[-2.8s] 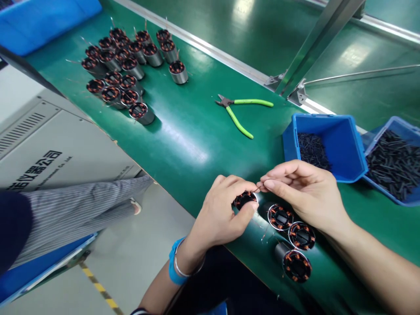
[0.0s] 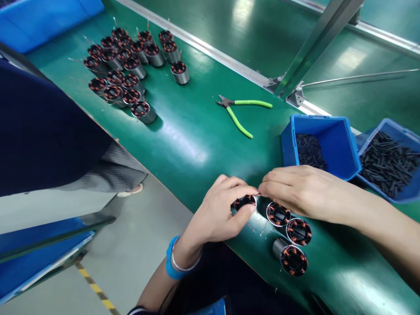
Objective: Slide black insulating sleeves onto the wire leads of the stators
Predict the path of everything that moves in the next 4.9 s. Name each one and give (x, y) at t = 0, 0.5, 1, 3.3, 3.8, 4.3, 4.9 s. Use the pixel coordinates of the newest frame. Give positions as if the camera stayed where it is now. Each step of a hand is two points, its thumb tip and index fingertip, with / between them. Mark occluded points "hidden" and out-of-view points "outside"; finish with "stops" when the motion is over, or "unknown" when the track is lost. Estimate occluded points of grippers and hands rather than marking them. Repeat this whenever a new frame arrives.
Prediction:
copper-wound stator: (243, 204) (244, 202) (245, 202) hidden hidden hidden (247, 193)
copper-wound stator: (298, 231) (298, 231) (298, 231) hidden hidden (333, 235) (328, 235)
left hand: (253, 206)/(260, 196) (251, 206)/(257, 193) (252, 207)/(247, 187) unknown

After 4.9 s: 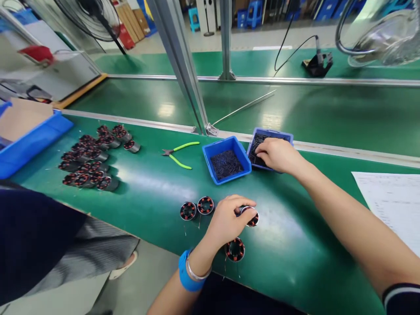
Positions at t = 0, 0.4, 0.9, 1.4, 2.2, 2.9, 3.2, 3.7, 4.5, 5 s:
left hand: (254, 209)/(257, 205) (255, 202)/(257, 204) (256, 203)/(256, 204) (250, 200)/(250, 204) (249, 203)/(248, 205) (240, 214)/(240, 213) (242, 203)/(242, 205) (241, 206)/(242, 205) (245, 218)/(240, 200) (249, 224)/(242, 201)
right hand: (258, 151)/(255, 153) (260, 184)/(259, 185) (256, 196)/(249, 195) (250, 194)/(240, 189) (250, 199)/(235, 191) (261, 157)/(258, 151) (259, 154)/(258, 153) (244, 197)/(238, 198) (250, 200)/(240, 191) (251, 206)/(251, 204)

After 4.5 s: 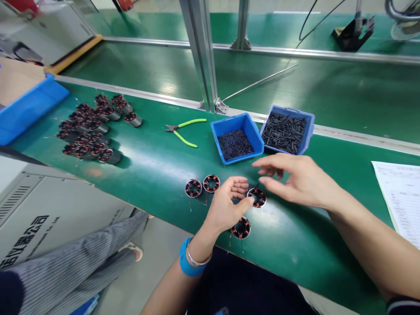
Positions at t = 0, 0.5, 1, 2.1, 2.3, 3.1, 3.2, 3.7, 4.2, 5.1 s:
copper-wound stator: (257, 198) (259, 194) (264, 183) stops
copper-wound stator: (241, 227) (241, 227) (247, 225) (252, 212) stops
left hand: (253, 199)/(248, 181) (257, 205)/(251, 182) (234, 226)/(242, 202) (244, 218)/(254, 200) (237, 216)/(231, 197) (259, 200)/(265, 201) (259, 200)/(263, 196) (256, 201)/(259, 197) stops
right hand: (262, 180)/(252, 170) (260, 188)/(260, 186) (246, 232)/(240, 215) (248, 220)/(248, 199) (253, 206)/(247, 194) (272, 133)/(270, 130) (274, 133)/(271, 134) (274, 137)/(273, 134) (271, 176)/(269, 179) (265, 192)/(267, 197)

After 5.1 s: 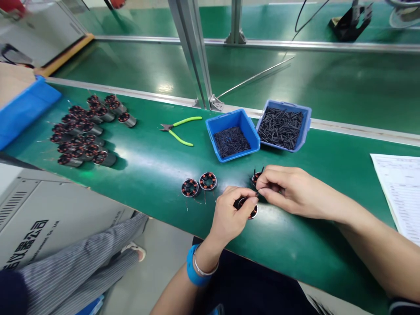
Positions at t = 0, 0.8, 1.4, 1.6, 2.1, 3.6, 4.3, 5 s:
copper-wound stator: (208, 181) (208, 181) (208, 181) (208, 181) (208, 181) (208, 181) (226, 200) (241, 210)
copper-wound stator: (259, 179) (259, 179) (259, 179) hidden hidden (268, 120) (246, 66) (246, 66)
copper-wound stator: (248, 207) (251, 208) (250, 208) (251, 208) (253, 207) (296, 149) (242, 76) (242, 76)
left hand: (254, 198)/(257, 197) (247, 196)/(251, 194) (250, 202)/(248, 191) (247, 202)/(247, 194) (240, 201)/(243, 200) (191, 217)/(186, 207) (219, 205)/(231, 187) (246, 216)/(244, 199)
right hand: (261, 189)/(263, 194) (257, 190)/(253, 190) (255, 193)/(243, 184) (258, 190)/(255, 192) (245, 195)/(236, 195) (278, 138)/(272, 115) (227, 87)/(238, 88) (239, 200)/(235, 202)

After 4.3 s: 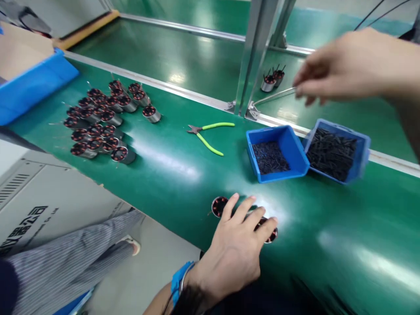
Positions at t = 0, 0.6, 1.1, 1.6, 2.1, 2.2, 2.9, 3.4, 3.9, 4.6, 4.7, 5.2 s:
copper-wound stator: (266, 230) (283, 244) (279, 235) (283, 238) (285, 243) stops
black insulating sleeve: hidden hidden hidden hidden (320, 192) (316, 220) (302, 223) (301, 231) (296, 232) hidden hidden hidden
left hand: (260, 236)/(277, 218) (289, 253)/(287, 232) (294, 242)/(287, 218) (291, 226)/(294, 223) (291, 230)/(295, 227) (291, 230)/(297, 228) (297, 239)/(290, 220) (288, 233)/(288, 225) (284, 227)/(287, 229) (285, 233)/(282, 223) (285, 234)/(281, 223) (283, 234)/(278, 221)
right hand: (285, 100)/(292, 101) (290, 238)/(281, 237) (314, 148)/(308, 144) (314, 152)/(307, 150) (326, 188)/(320, 187) (313, 218)/(306, 217) (309, 227)/(296, 224) (314, 235)/(306, 234) (305, 235)/(302, 233) (293, 230)/(299, 234) (293, 229)/(299, 233) (297, 235)/(300, 239)

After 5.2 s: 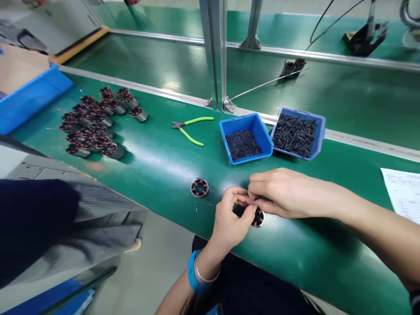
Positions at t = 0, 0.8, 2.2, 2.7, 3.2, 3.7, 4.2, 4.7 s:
right hand: (257, 202)/(260, 205) (260, 201)/(259, 203) (246, 195)/(255, 200) (286, 125)/(286, 124) (275, 134)/(278, 126) (260, 185)/(260, 190) (252, 196)/(254, 202) (252, 197)/(254, 203)

